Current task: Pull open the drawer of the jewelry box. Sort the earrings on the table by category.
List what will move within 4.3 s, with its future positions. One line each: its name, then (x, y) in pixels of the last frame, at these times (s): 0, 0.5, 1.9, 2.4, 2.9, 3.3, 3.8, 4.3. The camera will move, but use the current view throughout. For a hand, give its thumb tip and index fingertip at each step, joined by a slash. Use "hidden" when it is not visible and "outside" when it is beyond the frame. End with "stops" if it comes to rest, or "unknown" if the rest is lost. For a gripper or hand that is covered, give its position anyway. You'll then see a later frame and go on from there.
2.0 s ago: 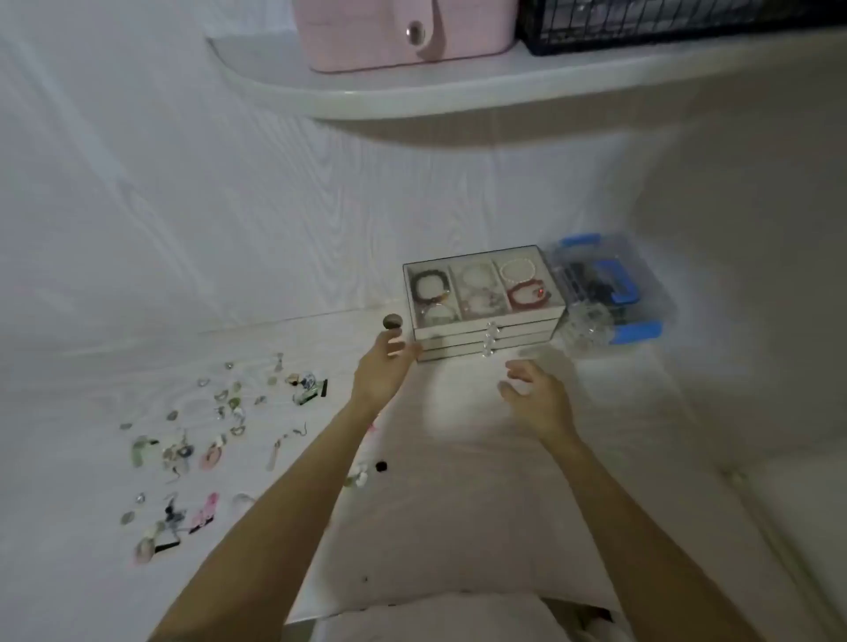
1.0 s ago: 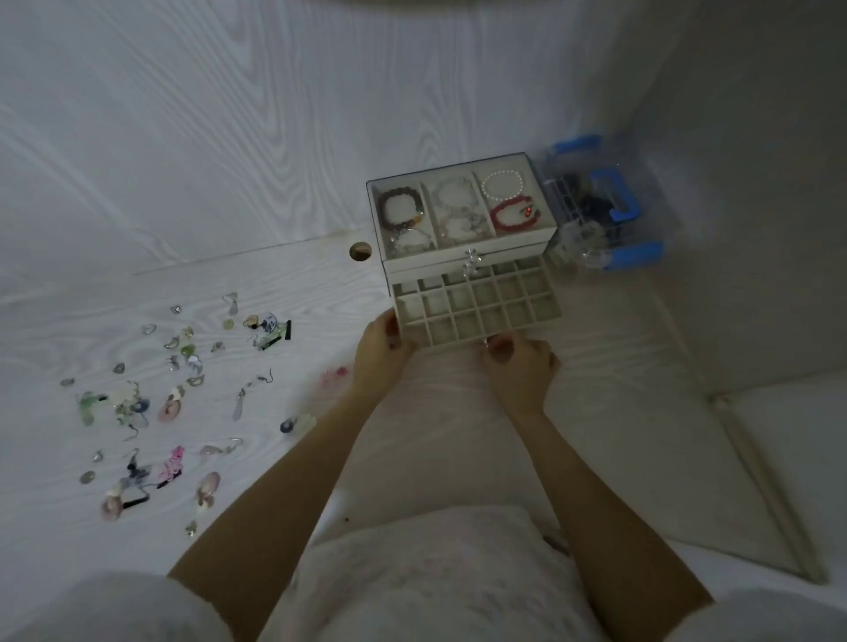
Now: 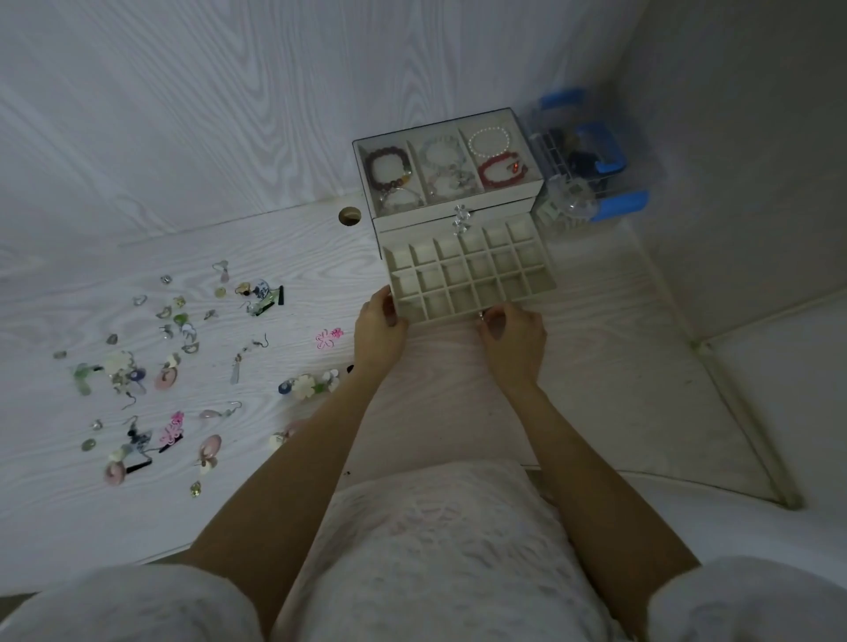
white flower earring with blue bead: (296, 387) hidden (285, 370) (285, 353) (334, 293) (348, 278) (327, 272) (324, 272)
white flower earring with blue bead: (127, 368) (127, 368) (127, 368) (119, 352) (301, 315) (326, 307) (315, 289) (319, 290)
left hand: (408, 315)/(402, 288) (335, 353)/(333, 325) (108, 377)/(96, 344) (130, 358)/(115, 340) (296, 318)/(293, 297) (310, 297)/(302, 278) (287, 293)/(294, 271) (140, 434)/(131, 412)
right hand: (479, 323)/(486, 320) (474, 343)/(472, 341) (284, 378)/(274, 366) (285, 353)/(285, 354) (324, 297)/(334, 291) (353, 284)/(349, 269) (333, 289)/(326, 268) (325, 348)/(323, 340)

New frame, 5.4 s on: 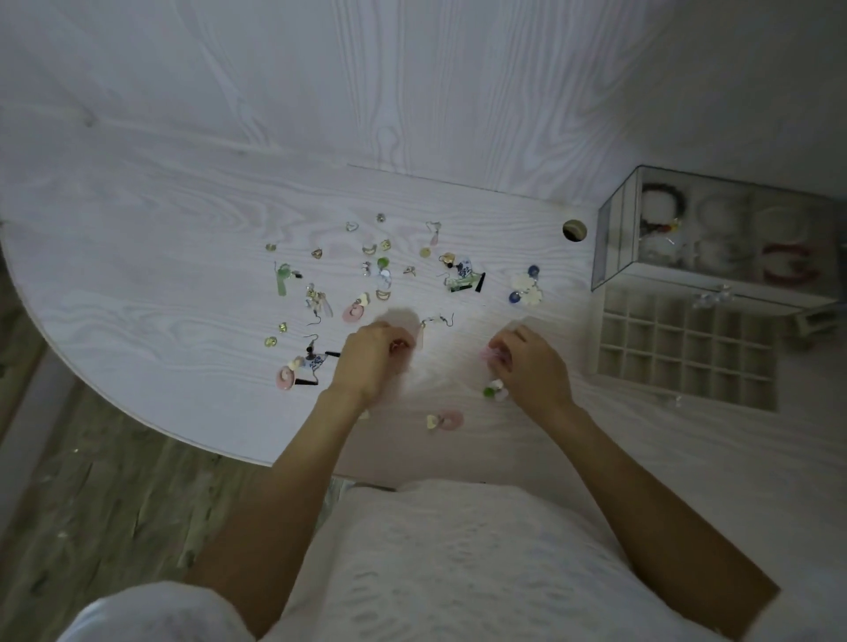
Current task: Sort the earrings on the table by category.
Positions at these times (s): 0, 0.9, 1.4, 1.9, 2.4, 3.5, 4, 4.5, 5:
bright pink flower earring: (495, 355) (535, 332) (530, 334) (521, 337) stops
bright pink flower earring: (398, 347) (524, 331) (515, 333) (522, 326) stops
green bead and white flower earring: (495, 390) (495, 390) (495, 390) (495, 390) (493, 379) (536, 368) (521, 358) stops
green bead and white flower earring: (384, 269) (384, 269) (384, 269) (384, 269) (384, 269) (505, 357) (510, 359) stops
black and gold stud earring: (526, 389) (526, 389) (526, 389) (526, 389) (526, 389) (526, 389) (526, 395) (525, 401) (484, 399)
left hand: (405, 349)/(413, 347) (508, 334)/(524, 312) (500, 340)/(511, 314) (375, 361)/(377, 346) (378, 286)/(366, 263) (510, 362)/(506, 338) (505, 369)/(511, 348) (390, 365)/(395, 355) (321, 357)/(323, 336)
right hand: (495, 355)/(494, 350) (530, 337)/(538, 316) (524, 342)/(530, 314) (495, 396)/(485, 378) (489, 374)/(490, 373) (542, 360)/(545, 358) (526, 372)/(528, 348) (526, 403)/(524, 394) (483, 402)/(479, 394)

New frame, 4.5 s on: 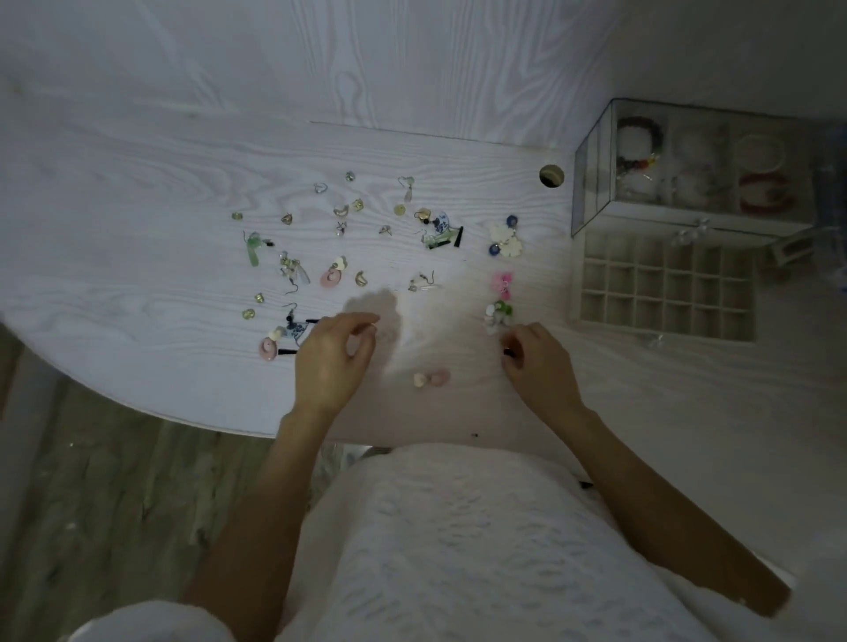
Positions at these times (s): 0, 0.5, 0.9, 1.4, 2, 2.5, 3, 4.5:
black and gold stud earring: (508, 352) (466, 354) (452, 336) (453, 333) (463, 343) (509, 355) (501, 352) hidden
black and gold stud earring: (422, 214) (422, 214) (422, 214) (418, 219) (415, 292) (470, 344) (492, 351) hidden
silver dangling hook earring: (420, 282) (420, 282) (420, 282) (420, 282) (420, 282) (420, 282) (420, 282) (435, 321)
left hand: (369, 328)/(373, 317) (299, 326)/(298, 305) (352, 269)/(355, 249) (394, 224)/(413, 212) (401, 289)/(407, 285) (468, 345)/(471, 342) (489, 354)/(489, 344) (349, 329)/(341, 331)
right hand: (509, 354)/(506, 345) (467, 357)/(462, 350) (454, 341)/(449, 335) (456, 338)/(453, 331) (466, 347)/(462, 344) (505, 357)/(510, 347) (498, 364)/(501, 341) (441, 326)/(448, 310)

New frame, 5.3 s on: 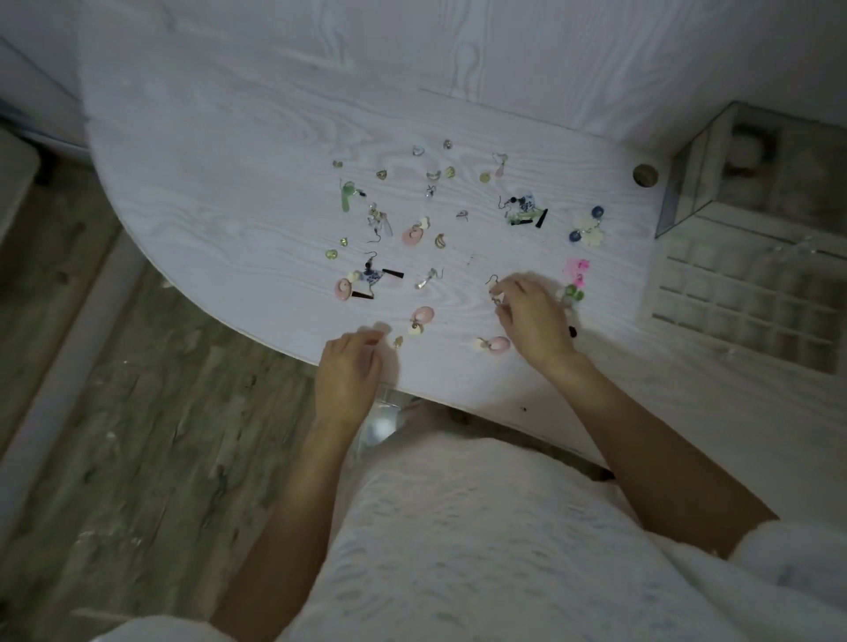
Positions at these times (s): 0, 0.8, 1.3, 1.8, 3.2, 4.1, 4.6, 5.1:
silver dangling hook earring: (496, 293) (485, 289) (487, 290) (500, 286) (518, 290) (549, 249) (540, 243) (540, 243)
silver dangling hook earring: (381, 224) (381, 224) (376, 228) (422, 206) (503, 279) (540, 251) (545, 248) (549, 244)
small gold stud earring: (397, 342) (397, 319) stops
left hand: (370, 357)/(377, 338) (390, 328)/(393, 315) (387, 231)/(377, 220) (411, 208)/(420, 206) (500, 281)/(496, 272) (530, 257)/(540, 245) (442, 246)/(441, 224) (496, 246)/(500, 225)
right hand: (504, 305)/(496, 294) (485, 286)/(487, 278) (484, 287)/(481, 286) (501, 279)/(500, 278) (523, 290)/(530, 276) (554, 253)/(553, 242) (538, 203)/(531, 187) (538, 189)/(542, 183)

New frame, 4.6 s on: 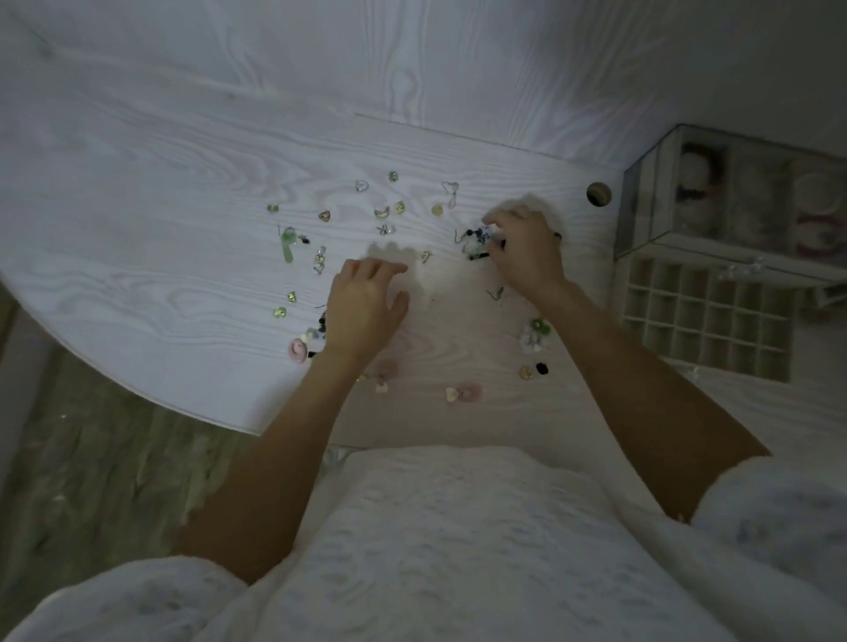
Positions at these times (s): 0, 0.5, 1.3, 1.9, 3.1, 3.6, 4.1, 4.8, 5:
blue patterned earring with black tassels: (483, 240) (493, 232) (459, 275) (452, 293) (451, 309) (462, 304) (468, 295) (466, 282) (466, 271)
blue patterned earring with black tassels: (320, 331) (320, 331) (326, 326) (346, 321) (403, 353) (440, 308) (456, 296) (460, 283) (460, 273)
left hand: (400, 294)/(397, 269) (457, 288)/(459, 262) (331, 320)/(329, 302) (339, 328)/(344, 320) (391, 350)/(391, 350) (427, 333)/(429, 305) (443, 302)/(445, 292) (400, 316)/(401, 293) (402, 318)/(404, 292)
right hand: (496, 238)/(487, 219) (494, 219)/(497, 211) (467, 275)/(458, 268) (456, 297)/(449, 286) (455, 313)/(452, 286) (469, 319)/(462, 278) (467, 296)/(469, 281) (468, 285)/(463, 274) (472, 276)/(466, 263)

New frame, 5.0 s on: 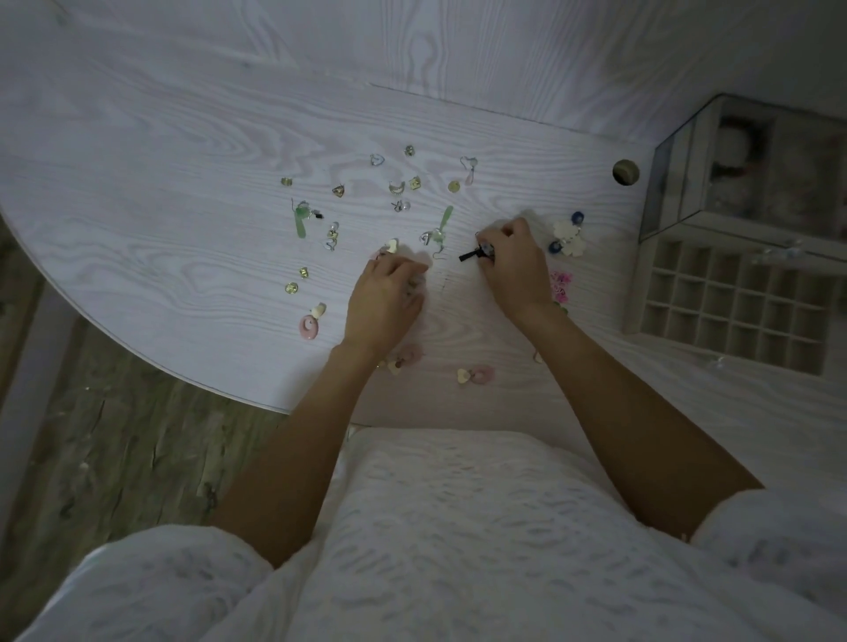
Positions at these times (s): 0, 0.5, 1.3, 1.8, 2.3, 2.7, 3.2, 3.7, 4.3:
pale pink drop hook earring: (398, 305) (398, 305) (388, 307) (391, 307) (393, 313) (403, 310) hidden hidden (504, 304)
pale pink drop hook earring: (470, 169) (470, 169) (470, 169) (470, 169) (470, 169) (470, 176) (441, 278) (518, 314) (511, 305)
left hand: (416, 297)/(418, 270) (373, 323)/(370, 296) (370, 310)/(374, 298) (376, 309)/(386, 304) (380, 304)/(389, 294) (400, 316)/(398, 300) (416, 316)/(412, 310) (477, 307)/(476, 292) (497, 310)/(504, 292)
right hand: (488, 256)/(483, 242) (435, 285)/(413, 263) (421, 294)/(413, 283) (415, 294)/(419, 291) (467, 211)/(458, 204) (473, 177)/(464, 172) (445, 272)/(441, 274) (528, 300)/(525, 296) (515, 309)/(514, 291)

